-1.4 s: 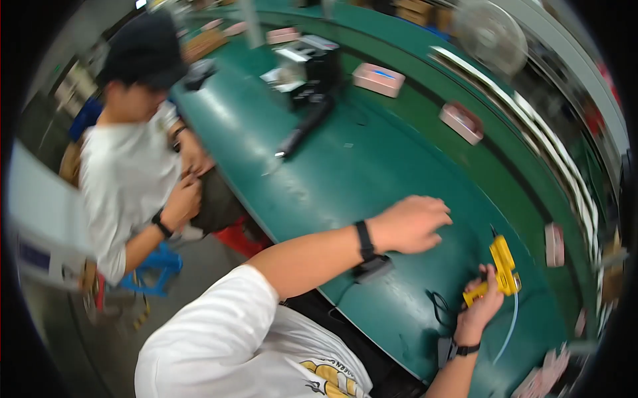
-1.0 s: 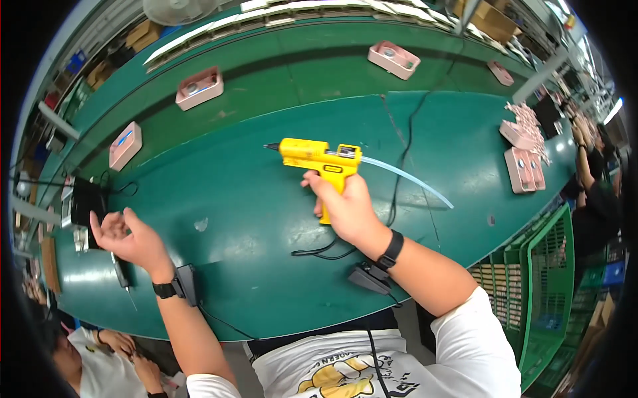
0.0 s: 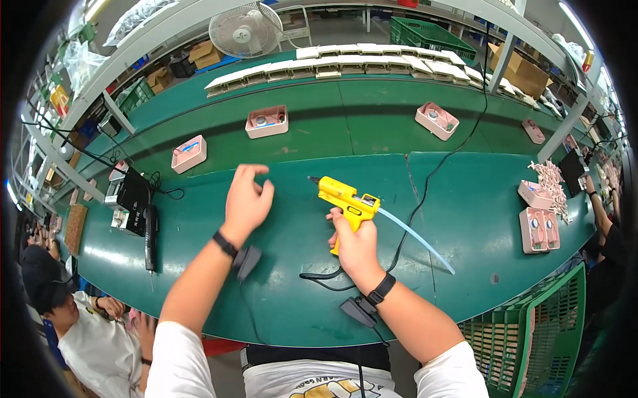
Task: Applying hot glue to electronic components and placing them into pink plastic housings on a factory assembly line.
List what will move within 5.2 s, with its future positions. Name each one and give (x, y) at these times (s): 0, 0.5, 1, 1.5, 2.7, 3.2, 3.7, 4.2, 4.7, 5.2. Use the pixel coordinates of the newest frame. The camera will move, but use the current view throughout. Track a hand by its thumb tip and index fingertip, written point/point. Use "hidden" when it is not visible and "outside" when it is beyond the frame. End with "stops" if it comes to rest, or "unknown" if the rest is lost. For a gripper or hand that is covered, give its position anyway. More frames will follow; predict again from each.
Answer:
yellow hot glue gun: (349, 202) (347, 202) (349, 200) (347, 197) (373, 186) (363, 188) (360, 194) (358, 190) (367, 188) (373, 189)
pink plastic housing: (267, 121) (267, 121) (279, 124) (276, 139) (289, 233) (266, 232) (265, 248) stops
pink plastic housing: (188, 154) (188, 154) (188, 154) (188, 154) (188, 154) (188, 154) (188, 154) (254, 141) (234, 193) (241, 194)
blue battery: hidden hidden (278, 137) (279, 143) (298, 215) (281, 216) (282, 222) stops
blue battery: (188, 148) (188, 148) (188, 148) (188, 148) (188, 148) (188, 148) (188, 148) (250, 134) (227, 187) (233, 185)
left hand: (266, 186)/(263, 169) (261, 147)/(255, 136) (266, 148)/(263, 145) (269, 158)/(264, 153) (296, 258)/(283, 204) (274, 249)/(265, 204) (248, 182)/(245, 171) (244, 158)/(243, 156) (240, 212)/(237, 207) (261, 241)/(267, 217)
right hand: (336, 212)/(332, 212) (335, 218)/(332, 215) (336, 215)/(333, 212) (336, 211)/(331, 210) (373, 196)/(362, 196) (366, 205)/(356, 205) (354, 206)/(345, 205) (356, 200)/(346, 200) (367, 198)/(356, 198) (372, 198)/(362, 198)

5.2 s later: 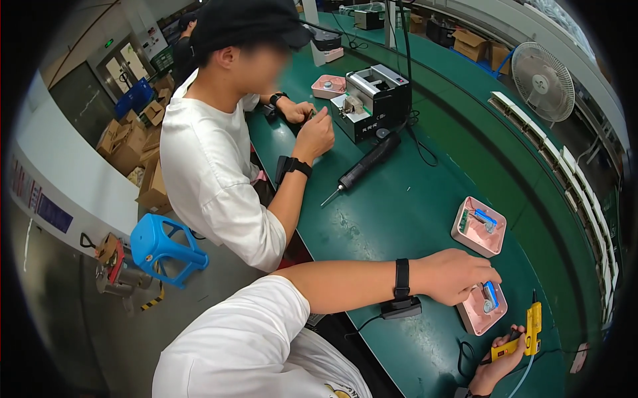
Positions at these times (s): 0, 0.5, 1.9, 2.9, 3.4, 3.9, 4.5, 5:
blue battery: (491, 294) (491, 294) (491, 294) (479, 302) (477, 301) (479, 301) (474, 306) (473, 313)
left hand: (466, 288)/(490, 281) (460, 297)/(491, 284) (452, 318)/(492, 286) (473, 295)/(466, 286) (465, 300)/(466, 291) (466, 303)/(467, 295) (463, 305)/(466, 296) (460, 311)/(464, 302)

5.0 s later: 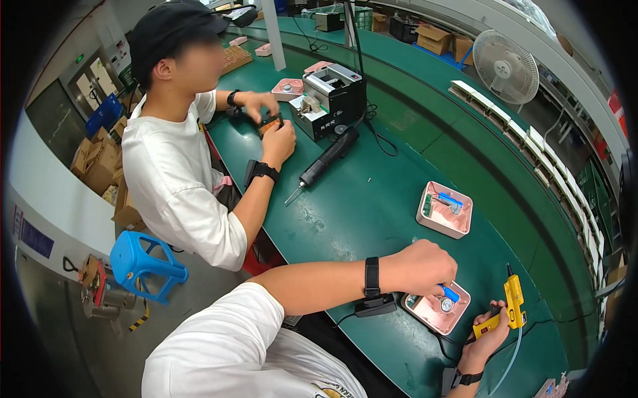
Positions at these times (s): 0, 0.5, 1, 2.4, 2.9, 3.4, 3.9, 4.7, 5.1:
yellow hot glue gun: (514, 300) (515, 300) (516, 304) (505, 302) (504, 301) (501, 298) (499, 297) (495, 305) (474, 313)
blue battery: (450, 294) (451, 290) (456, 290) (466, 262) (465, 261) (461, 258) (455, 260) (463, 257) (467, 262)
left hand: (437, 293)/(439, 284) (439, 293)/(442, 282) (445, 294)/(448, 282) (454, 267)/(456, 257) (453, 266)/(454, 258) (452, 259)/(454, 251) (447, 253)/(450, 249) (452, 252)/(452, 247) (453, 255)/(454, 249)

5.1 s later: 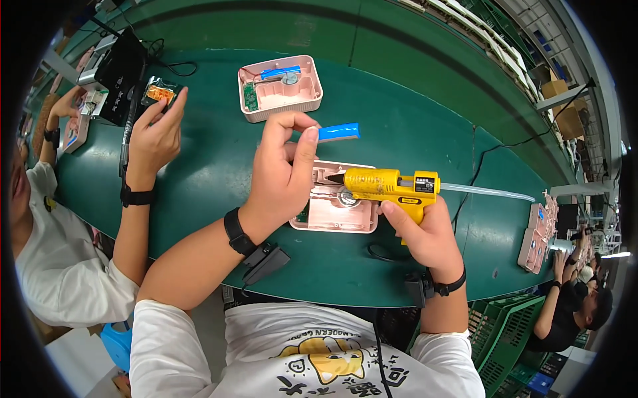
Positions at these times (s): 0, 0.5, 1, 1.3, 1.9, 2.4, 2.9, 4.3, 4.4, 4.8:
yellow hot glue gun: (391, 186) (380, 185) (379, 183) (413, 196) (418, 201) (411, 202) (417, 192) (398, 196) (385, 193) (388, 190)
blue battery: (337, 132) (343, 137) (344, 138) (350, 149) (354, 168) (346, 171) (347, 176) (334, 177) stops
left hand: (311, 135)/(309, 126) (318, 138)/(315, 130) (321, 138)/(318, 130) (337, 150)/(332, 139) (345, 165)/(337, 155) (344, 167)/(333, 157) (334, 178)/(319, 169) (313, 176)/(335, 160) (313, 179)/(337, 162) (312, 179)/(340, 164)
right hand: (384, 206)/(379, 196) (373, 205)/(372, 198) (371, 205)/(371, 199) (403, 211)/(401, 207) (403, 216)/(403, 215) (403, 218)/(402, 213) (406, 207)/(404, 208) (389, 214)/(386, 206) (377, 211)/(375, 201) (377, 214)/(376, 206)

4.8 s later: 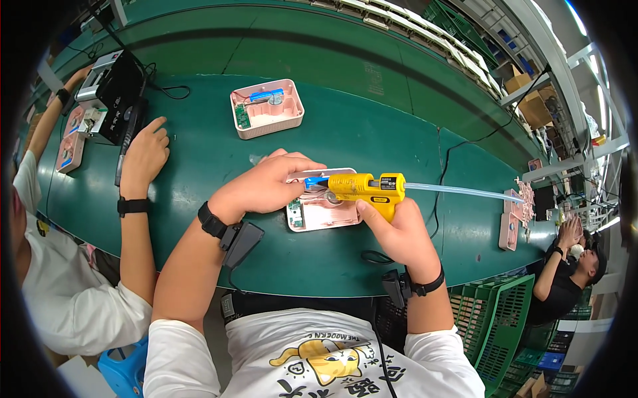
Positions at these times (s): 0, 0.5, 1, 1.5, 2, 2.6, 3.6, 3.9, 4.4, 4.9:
yellow hot glue gun: (367, 188) (387, 170) (419, 158) (421, 157) (416, 156) (420, 155) (418, 159) stops
pink plastic housing: (323, 200) (324, 200) (330, 161) (380, 73) stops
pink plastic housing: (267, 107) (267, 107) (267, 107) (267, 107) (276, 121) (328, 171) (328, 198) stops
blue battery: (318, 182) (324, 182) (322, 147) (371, 65) stops
blue battery: (266, 96) (266, 96) (266, 96) (266, 96) (270, 108) (322, 155) (326, 176) (328, 179) (333, 185) (332, 185)
left hand: (299, 186)/(322, 171) (288, 177)/(305, 161) (302, 160)/(307, 147) (288, 144)/(290, 110) (268, 147)/(265, 124) (312, 192)/(317, 141) (318, 185)/(312, 177) (319, 189)/(312, 180) (323, 194)/(320, 184) (312, 192)/(303, 184)
right hand: (360, 209)/(358, 204) (382, 182)/(375, 181) (415, 167)/(399, 170) (416, 167)/(402, 168) (414, 167)/(400, 169) (420, 162)/(407, 162) (418, 169)/(403, 170) stops

